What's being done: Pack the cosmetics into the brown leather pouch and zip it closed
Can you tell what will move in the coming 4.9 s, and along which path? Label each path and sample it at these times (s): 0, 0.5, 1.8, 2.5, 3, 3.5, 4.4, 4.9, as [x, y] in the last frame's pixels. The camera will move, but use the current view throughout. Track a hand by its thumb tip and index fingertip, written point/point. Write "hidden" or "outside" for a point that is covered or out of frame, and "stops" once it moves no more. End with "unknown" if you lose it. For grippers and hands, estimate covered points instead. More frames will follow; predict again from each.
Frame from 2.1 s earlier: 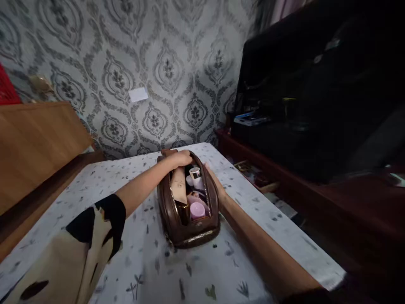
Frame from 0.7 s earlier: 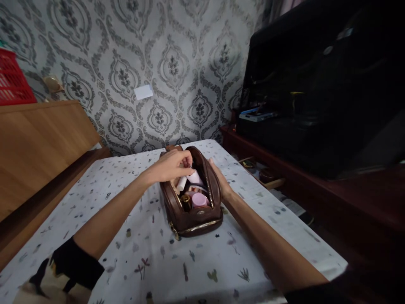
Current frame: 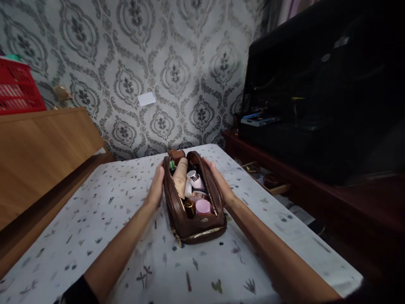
beige cosmetic tube: [180, 177] [180, 177] hidden [187, 178] [188, 178] [189, 176] [184, 170] [184, 170]
right hand: [207, 161]/[196, 158] [204, 162]/[195, 158] [194, 180]/[192, 172] [196, 183]/[197, 173] [197, 185]/[198, 174] [195, 188]/[197, 177] [196, 169]/[195, 157] [195, 171]/[188, 166]

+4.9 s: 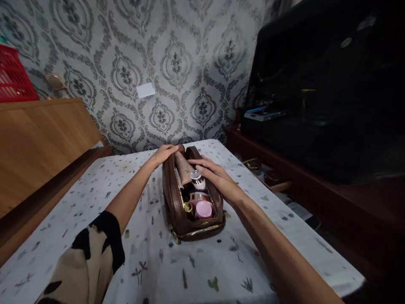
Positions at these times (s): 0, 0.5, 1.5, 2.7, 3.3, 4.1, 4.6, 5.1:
pale pink tube with silver cap: [198, 180] [195, 179] [194, 162] [185, 175] stops
left hand: [181, 146]/[179, 153] [181, 149]/[180, 153] [179, 149]/[180, 153] [168, 166]/[170, 157] [199, 196]/[200, 175] [169, 162]/[168, 154] [174, 145]/[173, 150] [178, 146]/[176, 149]
right hand: [194, 167]/[187, 161] [190, 184]/[186, 176] [196, 128]/[201, 142] [191, 160]/[191, 154] [201, 163]/[194, 156] [172, 185]/[179, 164] [172, 187]/[177, 169] [167, 188]/[173, 164]

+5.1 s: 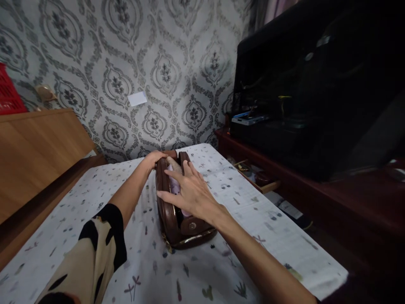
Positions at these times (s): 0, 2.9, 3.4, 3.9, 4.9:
brown leather pouch: [184, 204] [178, 198] [182, 201] stops
right hand: [158, 195]/[164, 171] [163, 191]/[167, 175] [166, 191]/[168, 170] [187, 179]/[183, 165] [197, 175]/[189, 165]

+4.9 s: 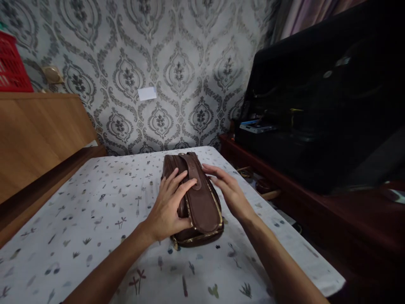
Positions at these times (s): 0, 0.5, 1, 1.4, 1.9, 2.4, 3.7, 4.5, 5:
left hand: [198, 215]/[195, 181] [196, 209]/[194, 179] [203, 215]/[196, 180] [203, 217]/[194, 177] [203, 219]/[194, 178] [190, 220]/[191, 174] unknown
right hand: [209, 175]/[201, 165] [190, 158]/[183, 152] [185, 157]/[180, 151] [190, 167]/[185, 153] [205, 176]/[195, 167] [188, 211]/[193, 179] [183, 207]/[189, 187] [183, 211]/[189, 189] [184, 210]/[189, 188]

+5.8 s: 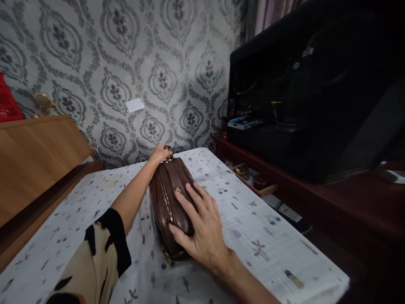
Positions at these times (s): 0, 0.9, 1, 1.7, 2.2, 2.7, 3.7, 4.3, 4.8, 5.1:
left hand: [174, 149]/[171, 149] [174, 148]/[173, 151] [174, 148]/[173, 151] [175, 147]/[172, 150] [158, 157]/[155, 163] [160, 156]/[159, 161] [176, 155]/[172, 157] [177, 153]/[171, 159] [159, 157]/[157, 160] [161, 154]/[162, 157]
right hand: [172, 220]/[175, 193] [178, 210]/[172, 194] [175, 210]/[170, 195] [173, 209]/[174, 191] [174, 212]/[175, 193] [175, 212]/[175, 193] [176, 215]/[177, 194] stops

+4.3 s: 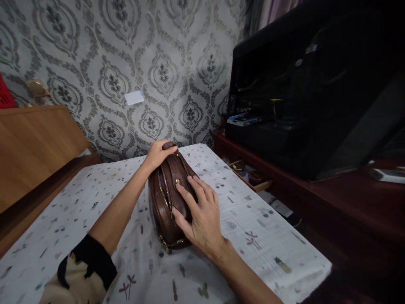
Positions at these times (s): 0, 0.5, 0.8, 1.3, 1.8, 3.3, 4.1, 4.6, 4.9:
left hand: [178, 147]/[171, 153] [159, 151]/[157, 153] [162, 148]/[162, 150] [180, 150]/[177, 155] [180, 148]/[172, 158] [180, 151]/[177, 155] [168, 161]/[161, 165] [163, 165]/[158, 171] [166, 166]/[162, 171]
right hand: [176, 205]/[176, 185] [176, 207]/[177, 186] [175, 207]/[177, 186] [177, 208]/[178, 187] [177, 207]/[178, 187] [174, 212]/[179, 188] stops

